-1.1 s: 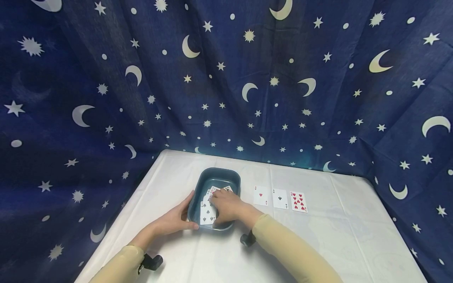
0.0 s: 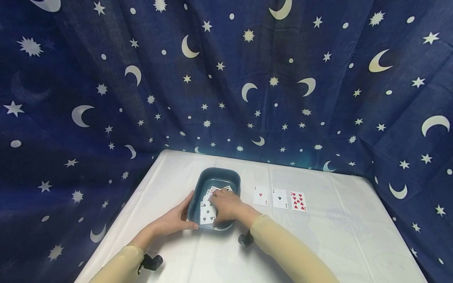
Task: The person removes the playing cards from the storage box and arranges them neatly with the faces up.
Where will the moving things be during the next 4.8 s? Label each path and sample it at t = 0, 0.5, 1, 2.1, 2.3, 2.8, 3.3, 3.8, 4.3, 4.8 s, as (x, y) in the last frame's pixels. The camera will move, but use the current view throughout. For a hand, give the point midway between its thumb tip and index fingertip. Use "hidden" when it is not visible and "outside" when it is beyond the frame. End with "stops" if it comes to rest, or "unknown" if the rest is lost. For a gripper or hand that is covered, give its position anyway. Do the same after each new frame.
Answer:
five of spades card: (208, 213) (208, 212) (207, 209) (259, 185) (272, 187) (300, 194) (315, 201) (317, 204) stops

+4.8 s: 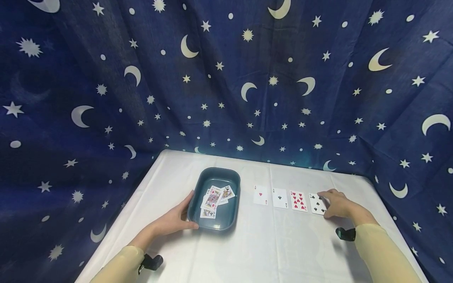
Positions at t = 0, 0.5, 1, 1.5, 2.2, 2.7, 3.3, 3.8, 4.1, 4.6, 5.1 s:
right hand: (325, 206) (325, 207) (323, 202) (289, 186) (227, 192) (217, 198) (216, 202) stops

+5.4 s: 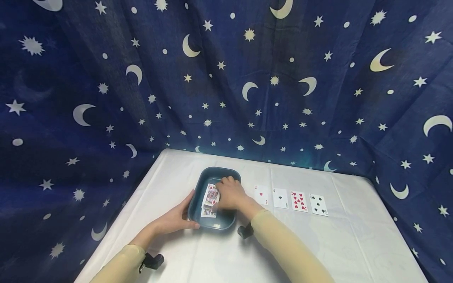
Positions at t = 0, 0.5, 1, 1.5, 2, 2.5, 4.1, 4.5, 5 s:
king of diamonds card: (213, 195) (222, 187) (258, 185) (293, 189) (322, 197) (340, 208) stops
right hand: (215, 198) (226, 188) (261, 185) (297, 190) (326, 199) (346, 210) (344, 209) (339, 199) (292, 185)

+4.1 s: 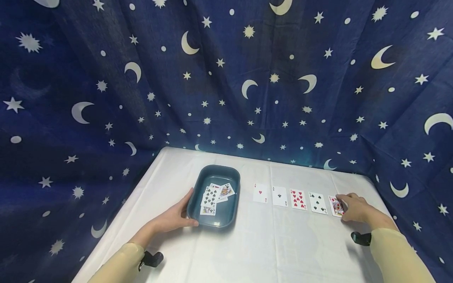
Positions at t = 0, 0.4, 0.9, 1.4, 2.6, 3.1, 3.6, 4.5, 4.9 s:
right hand: (343, 208) (339, 197) (291, 183) (248, 183) (212, 197) stops

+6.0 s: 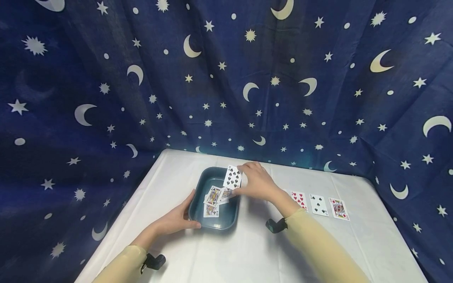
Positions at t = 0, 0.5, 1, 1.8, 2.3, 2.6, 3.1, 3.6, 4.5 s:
ten of spades card: (233, 178) (255, 187) (262, 208) (261, 221) stops
right hand: (236, 180) (259, 190) (266, 210) (265, 225) (264, 224) (264, 223) (265, 223) (262, 216) (224, 194)

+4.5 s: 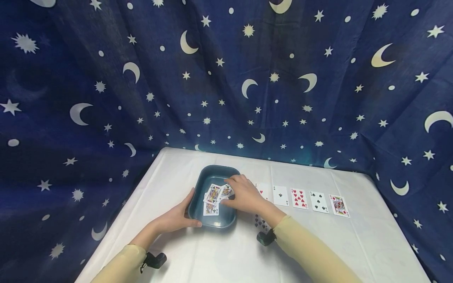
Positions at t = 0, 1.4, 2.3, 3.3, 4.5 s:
black king card: (213, 194) (214, 194) (214, 194) (240, 180) (282, 218)
right hand: (224, 192) (216, 197) (216, 197) (244, 182) (288, 220)

